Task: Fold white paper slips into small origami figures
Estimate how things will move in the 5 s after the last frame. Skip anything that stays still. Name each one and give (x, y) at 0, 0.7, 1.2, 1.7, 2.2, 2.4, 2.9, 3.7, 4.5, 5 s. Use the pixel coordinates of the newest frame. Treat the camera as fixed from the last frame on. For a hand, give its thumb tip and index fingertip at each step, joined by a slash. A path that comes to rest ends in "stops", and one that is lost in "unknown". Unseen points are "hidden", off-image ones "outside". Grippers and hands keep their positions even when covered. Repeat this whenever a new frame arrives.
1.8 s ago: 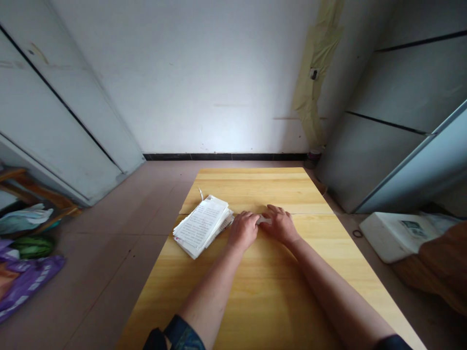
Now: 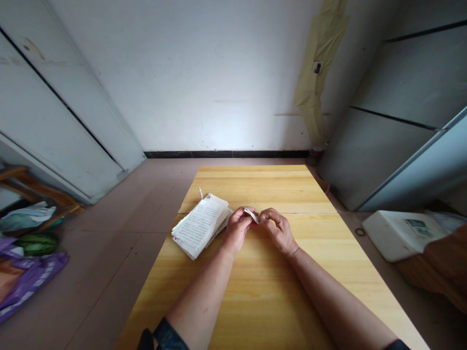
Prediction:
left hand: (254, 217)/(253, 211) (255, 222)/(253, 212) (255, 221)/(255, 214) (255, 221)/(253, 215) (254, 221)/(255, 212) (254, 221)/(256, 213) (253, 221)/(258, 216) (253, 220)/(257, 216) (252, 224)/(253, 222) (253, 224)/(252, 223)
right hand: (262, 219)/(261, 224) (258, 221)/(257, 217) (257, 221)/(256, 215) (257, 222)/(253, 214) (257, 222)/(254, 214) (255, 222)/(253, 213) (259, 224)/(255, 217) (263, 218)/(257, 214) (265, 219)/(260, 217) (262, 222)/(255, 221)

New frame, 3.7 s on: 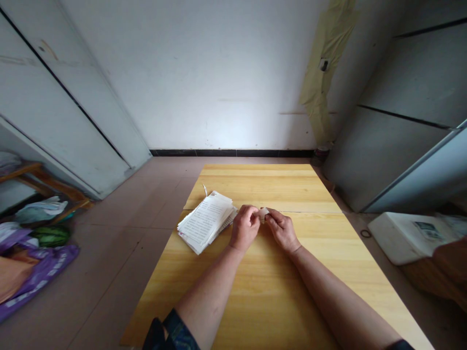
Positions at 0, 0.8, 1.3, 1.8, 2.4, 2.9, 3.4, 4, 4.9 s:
left hand: (257, 218)/(261, 215) (256, 222)/(257, 220) (257, 222)/(256, 221) (255, 226)/(256, 219) (258, 218)/(256, 215) (258, 220)/(258, 218) (262, 222)/(255, 218) stops
right hand: (267, 216)/(260, 213) (268, 217)/(264, 215) (265, 220)/(259, 219) (264, 227)/(266, 224) (264, 228)/(261, 214) (266, 222)/(264, 211) (265, 224)/(264, 210) (264, 224)/(264, 209) (263, 221)/(262, 208)

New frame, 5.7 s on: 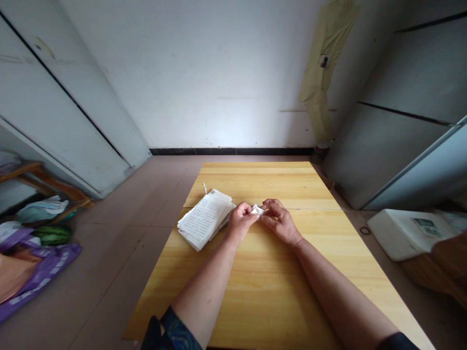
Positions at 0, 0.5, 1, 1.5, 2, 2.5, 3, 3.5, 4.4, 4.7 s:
left hand: (258, 215)/(250, 216) (261, 217)/(253, 213) (261, 218)/(254, 209) (262, 220)/(256, 205) (263, 221)/(259, 208) (262, 221)/(259, 207) (261, 226)/(263, 210) (263, 226)/(264, 213) (262, 215)/(262, 213) (261, 216)/(263, 213)

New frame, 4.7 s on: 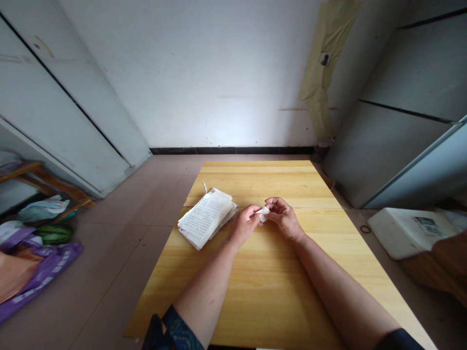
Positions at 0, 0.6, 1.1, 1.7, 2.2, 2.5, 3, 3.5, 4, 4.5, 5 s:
small folded white paper slip: (263, 213) (263, 218) (260, 220) (260, 220) (260, 221) (260, 220) (260, 223) stops
left hand: (261, 214)/(263, 212) (260, 217)/(261, 221) (254, 219)/(258, 205) (256, 230)/(263, 228) (254, 239)/(261, 228) (255, 239)/(262, 227) (253, 239)/(260, 230) (253, 239)/(259, 230) (257, 236)/(260, 228) (258, 227)/(257, 230) (257, 229)/(258, 226)
right hand: (265, 214)/(268, 203) (264, 214)/(264, 213) (265, 216)/(265, 217) (265, 218)/(258, 218) (269, 222)/(261, 216) (268, 224)/(259, 217) (267, 228)/(260, 221) (268, 235)/(258, 229) (269, 231)/(258, 225) (278, 224)/(263, 217) (277, 223)/(265, 215)

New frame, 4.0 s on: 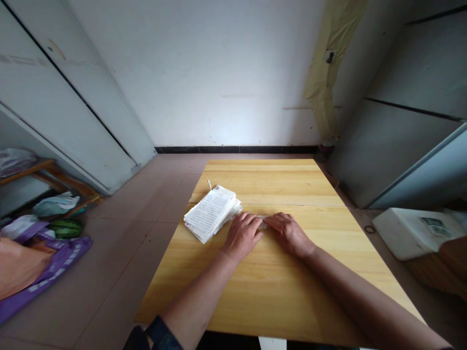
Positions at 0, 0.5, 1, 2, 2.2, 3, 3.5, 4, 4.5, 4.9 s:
left hand: (260, 232)/(264, 224) (262, 223)/(261, 226) (261, 225)/(261, 222) (255, 221)/(261, 222) (255, 220)/(261, 222) (251, 220)/(255, 222) (252, 220)/(253, 225) (251, 218)/(253, 223) stops
right hand: (273, 227)/(262, 221) (281, 220)/(267, 214) (280, 220)/(268, 211) (271, 219)/(265, 217) (269, 219)/(265, 218) (268, 219)/(266, 219) (268, 220)/(266, 221) (268, 217)/(267, 219) stops

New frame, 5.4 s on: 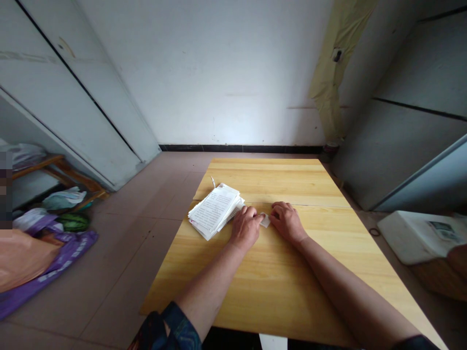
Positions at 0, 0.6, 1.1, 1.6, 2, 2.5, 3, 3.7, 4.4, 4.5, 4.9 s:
left hand: (260, 219)/(265, 218) (260, 224)/(266, 217) (260, 225)/(265, 217) (262, 226)/(266, 217) (262, 222)/(265, 214) (252, 229)/(261, 218) (252, 225)/(257, 219) (254, 218)/(255, 223) (258, 229)/(264, 219) (261, 232)/(264, 219) (263, 233)/(262, 219)

